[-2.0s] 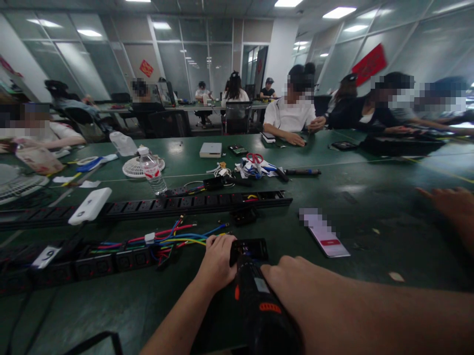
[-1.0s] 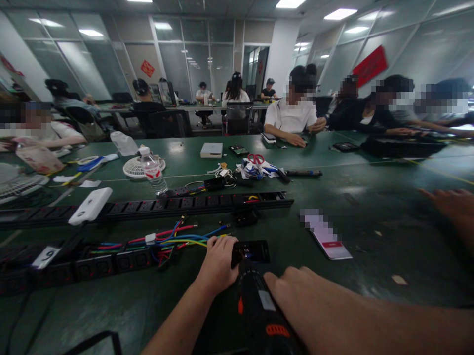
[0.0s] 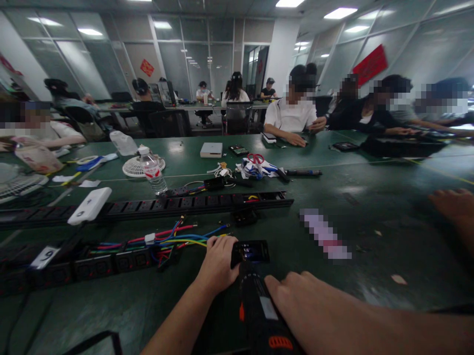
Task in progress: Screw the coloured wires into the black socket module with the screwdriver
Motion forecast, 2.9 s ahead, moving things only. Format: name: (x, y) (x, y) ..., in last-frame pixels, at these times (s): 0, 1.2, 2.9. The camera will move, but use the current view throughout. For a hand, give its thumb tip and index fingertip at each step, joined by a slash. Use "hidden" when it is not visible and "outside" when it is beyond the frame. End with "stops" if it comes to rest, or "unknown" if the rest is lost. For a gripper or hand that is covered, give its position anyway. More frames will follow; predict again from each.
right hand: (423, 200)/(439, 211) (264, 354)/(257, 324) unknown

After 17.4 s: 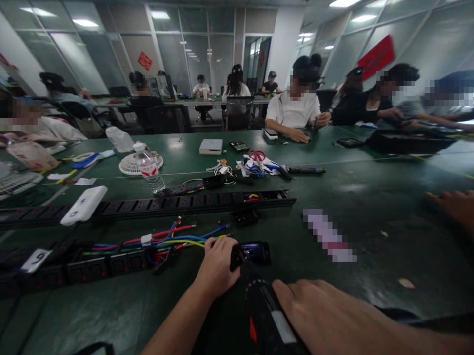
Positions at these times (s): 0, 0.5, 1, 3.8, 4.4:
black and orange cordless screwdriver: hidden hidden (272, 316) hidden (319, 273)
black socket module: (251, 253) (251, 254) (251, 254) (249, 255) (240, 258)

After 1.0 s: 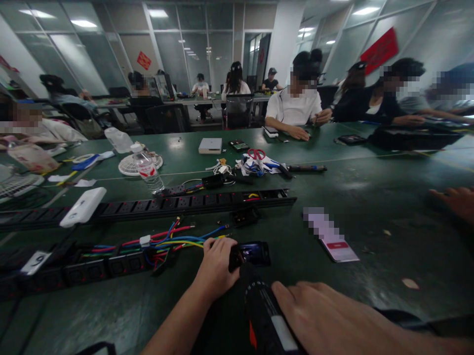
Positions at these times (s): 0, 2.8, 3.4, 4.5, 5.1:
black and orange cordless screwdriver: (270, 320) hidden (319, 274) stops
black socket module: (250, 254) (249, 255) (239, 258) (246, 264) (246, 257)
left hand: (235, 262)/(239, 246) (243, 264)/(237, 241) (236, 266)/(236, 246) (226, 257)/(227, 258) (226, 253)/(229, 254)

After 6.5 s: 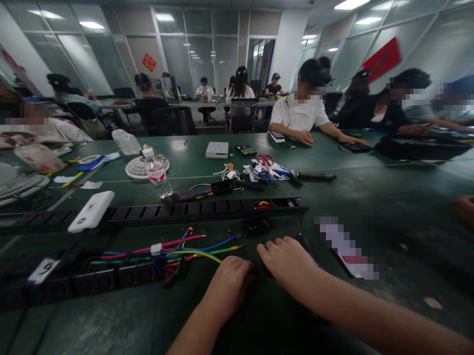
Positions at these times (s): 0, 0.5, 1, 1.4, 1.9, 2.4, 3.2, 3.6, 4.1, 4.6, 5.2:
black socket module: (267, 265) (308, 275) (283, 287) (271, 283) (268, 281) (269, 279) (268, 280) (263, 280) (261, 278) (258, 278) (256, 279)
left hand: (251, 275)/(255, 270) (280, 300)/(276, 300) (225, 283)/(236, 276) (243, 268)/(243, 270) (242, 273)/(244, 269) (236, 276)/(234, 272) (237, 271)/(236, 268) (237, 271)/(236, 269) (239, 268)/(236, 268) (236, 271)/(236, 271) (239, 262)/(242, 270)
right hand: (267, 265)/(263, 253) (296, 284)/(299, 254) (282, 303)/(273, 266) (273, 296)/(264, 263) (269, 294)/(260, 262) (269, 293)/(263, 261) (269, 296)/(261, 263) (263, 296)/(258, 263) (260, 291)/(258, 261) (258, 291)/(253, 261) (259, 291)/(250, 268)

